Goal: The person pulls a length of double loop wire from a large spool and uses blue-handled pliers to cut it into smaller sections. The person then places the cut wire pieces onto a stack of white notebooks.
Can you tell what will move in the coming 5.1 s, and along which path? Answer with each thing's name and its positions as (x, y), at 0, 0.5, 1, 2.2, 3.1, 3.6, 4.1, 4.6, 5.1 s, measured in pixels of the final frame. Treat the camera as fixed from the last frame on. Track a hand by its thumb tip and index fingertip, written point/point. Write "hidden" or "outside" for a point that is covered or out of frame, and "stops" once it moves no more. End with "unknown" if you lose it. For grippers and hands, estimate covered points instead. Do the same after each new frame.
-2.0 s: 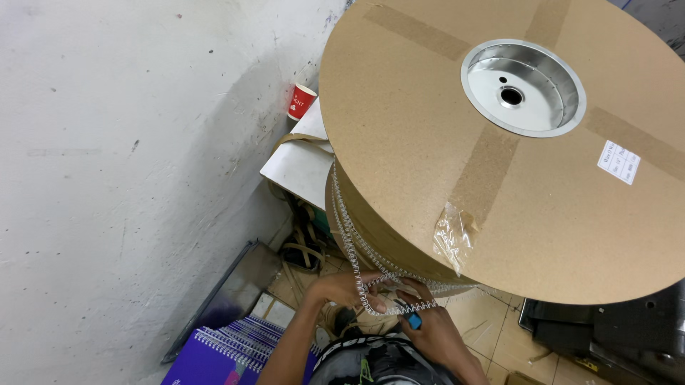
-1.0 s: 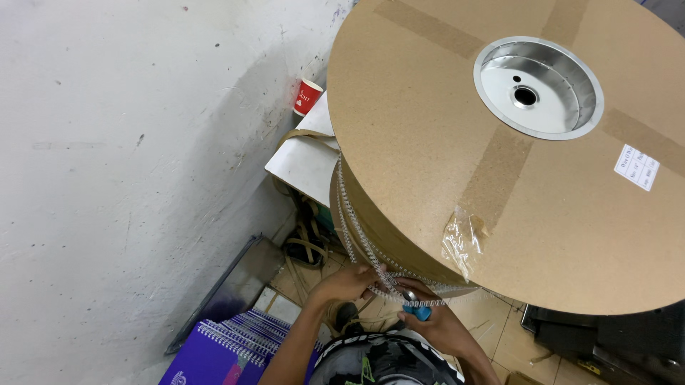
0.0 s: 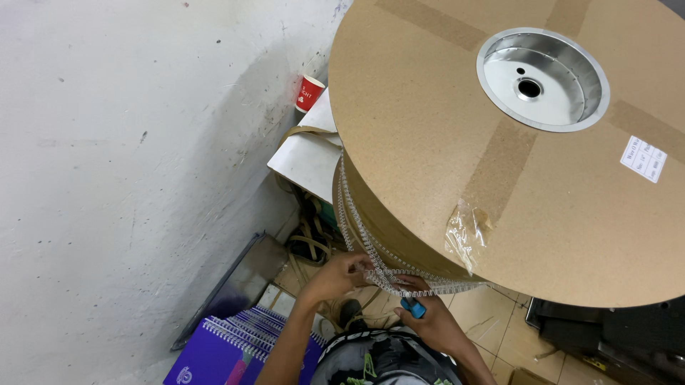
blue-handled cutting pliers: (413, 306) (414, 304) (422, 300) (421, 305) (416, 304) (408, 312) (405, 319) stops
left hand: (373, 282)/(381, 269) (356, 277)/(375, 272) (359, 271)/(381, 267) (378, 282)/(388, 282) (373, 284)/(375, 276) (379, 287)/(382, 292) (374, 291)/(381, 286) (373, 288)/(380, 289) (371, 290)/(369, 291)
right hand: (396, 312)/(390, 296) (398, 311)/(395, 287) (404, 303)/(407, 286) (404, 314)/(390, 278) (400, 314)/(389, 286) stops

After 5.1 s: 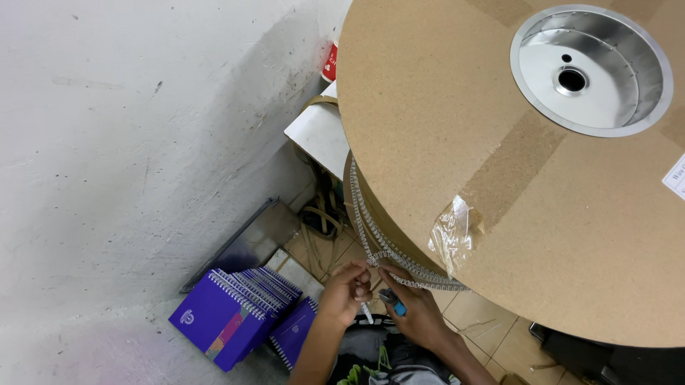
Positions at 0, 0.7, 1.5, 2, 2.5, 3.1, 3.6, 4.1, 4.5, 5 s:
blue-handled cutting pliers: (395, 305) (397, 305) (398, 306) (443, 370) (663, 236) stops
left hand: (365, 272)/(363, 273) (375, 277)/(371, 269) (371, 268)/(373, 274) (372, 269)/(375, 274) (374, 266)/(377, 269) (370, 269)/(376, 273) (371, 271)/(376, 270) (370, 275)/(373, 273) stops
right hand: (385, 306)/(380, 272) (382, 304)/(379, 273) (383, 306)/(381, 274) (400, 373)/(388, 337) unknown

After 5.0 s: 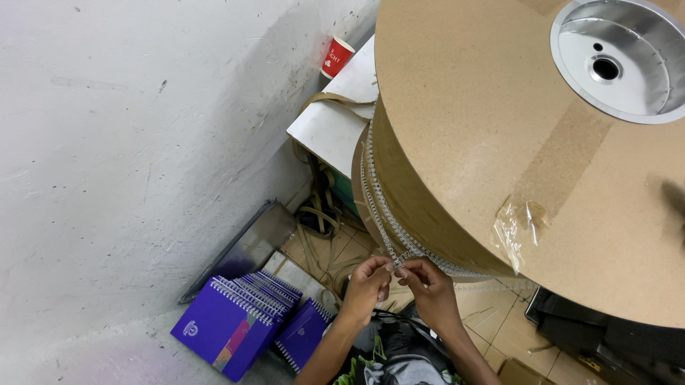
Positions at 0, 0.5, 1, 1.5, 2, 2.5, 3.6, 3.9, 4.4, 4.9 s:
white double loop wire strand: (397, 262) (396, 262) (399, 261) (400, 261) (397, 262) (398, 263) (389, 254) (387, 253) (379, 262) (367, 262)
left hand: (394, 271)/(396, 274) (390, 271)/(387, 273) (394, 273)/(394, 274) (395, 276)/(398, 273) (393, 274)/(397, 272) (396, 274)/(397, 273) (380, 263)/(391, 257) (376, 269)/(381, 260) (358, 278)/(358, 266) (346, 279)/(347, 279)
right hand: (403, 278)/(401, 277) (402, 279)/(402, 281) (404, 279)/(401, 283) (406, 278)/(406, 275) (404, 276)/(402, 274) (398, 281)/(397, 281) (406, 349)/(396, 325) (409, 290)/(399, 262) (415, 281)/(416, 267) (394, 276)/(391, 270)

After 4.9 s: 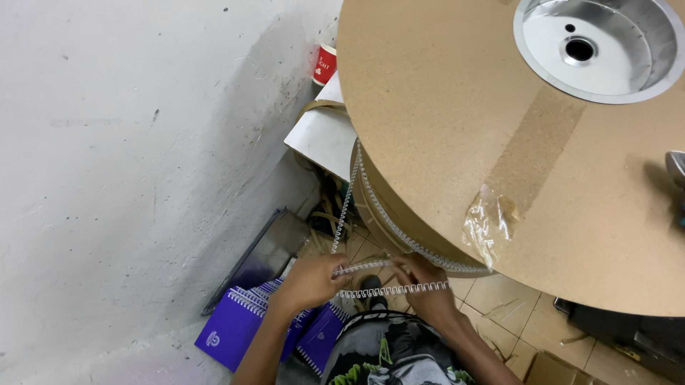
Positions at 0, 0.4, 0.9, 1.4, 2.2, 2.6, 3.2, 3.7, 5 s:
white double loop wire strand: (368, 265) (368, 282) (373, 280) (380, 278) (381, 270) (390, 273) (400, 261) (417, 261) (413, 267)
left hand: (347, 284)/(349, 284) (360, 285)/(358, 289) (345, 277)/(339, 287) (359, 284)/(355, 286) (360, 280)/(353, 291) (350, 271)/(350, 274) (388, 245)/(374, 242) (415, 262)/(405, 249) (408, 273)/(411, 282)
right hand: (397, 277)/(393, 272) (389, 307)/(394, 309) (436, 306)/(433, 306) (402, 295)/(401, 291) (410, 285)/(398, 275) (446, 312)/(443, 305) (442, 294)/(443, 302) (449, 282)/(439, 289) (420, 282)/(422, 291)

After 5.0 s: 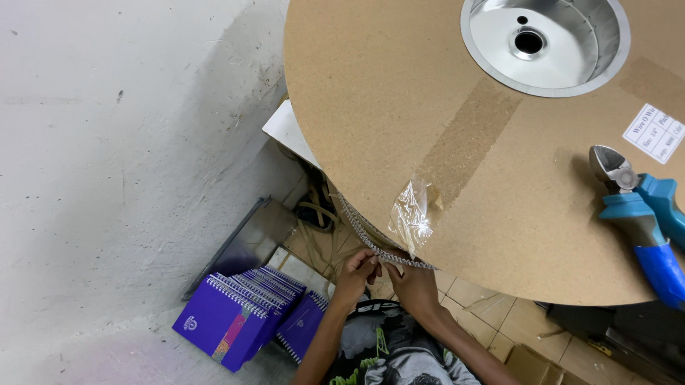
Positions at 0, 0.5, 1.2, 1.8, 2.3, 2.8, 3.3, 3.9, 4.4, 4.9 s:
white double loop wire strand: (383, 256) (378, 255) (410, 270) (438, 272) (462, 273) (461, 274) (459, 278) (484, 268) (487, 266) (510, 258)
left hand: (378, 262)/(380, 270) (370, 266)/(382, 260) (399, 276)/(404, 280) (434, 271)/(427, 287) (451, 283)/(451, 277) (464, 290)/(463, 283) (458, 282)/(458, 285) (464, 280)/(467, 278) (490, 276)/(477, 270) (492, 274)/(469, 267)
right hand: (389, 271)/(391, 280) (378, 266)/(381, 256) (438, 295)/(440, 286) (469, 300)/(486, 322) (494, 278)/(487, 274) (476, 291)/(469, 284) (465, 282)/(464, 280) (496, 284)/(493, 279) (509, 280)/(502, 280) (543, 246)/(535, 245)

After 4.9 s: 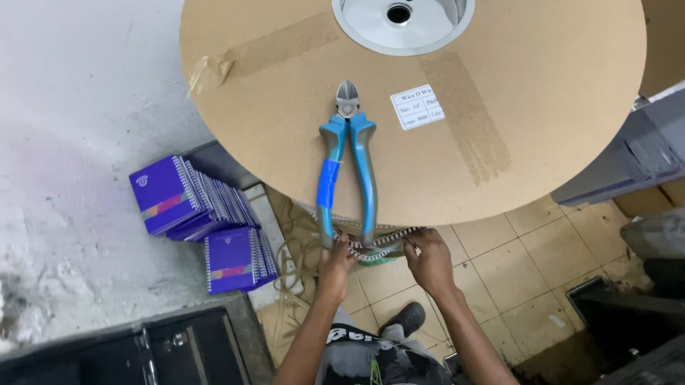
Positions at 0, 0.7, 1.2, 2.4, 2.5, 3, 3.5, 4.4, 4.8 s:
white double loop wire strand: (375, 244) (373, 237) (453, 238) (422, 242) (423, 244) (457, 239) (439, 238) (452, 240) (450, 237)
left hand: (347, 242)/(342, 235) (352, 242)/(349, 235) (364, 241)/(364, 242) (438, 251)/(439, 253) (430, 253)/(434, 247) (406, 260)/(414, 248) (390, 268)/(395, 259) (432, 247)/(443, 241) (444, 245)/(447, 240)
right hand: (407, 249)/(404, 246) (395, 252)/(395, 248) (667, 190)/(663, 204) (442, 242)/(435, 236) (442, 243)/(441, 245) (520, 225)/(509, 222) unknown

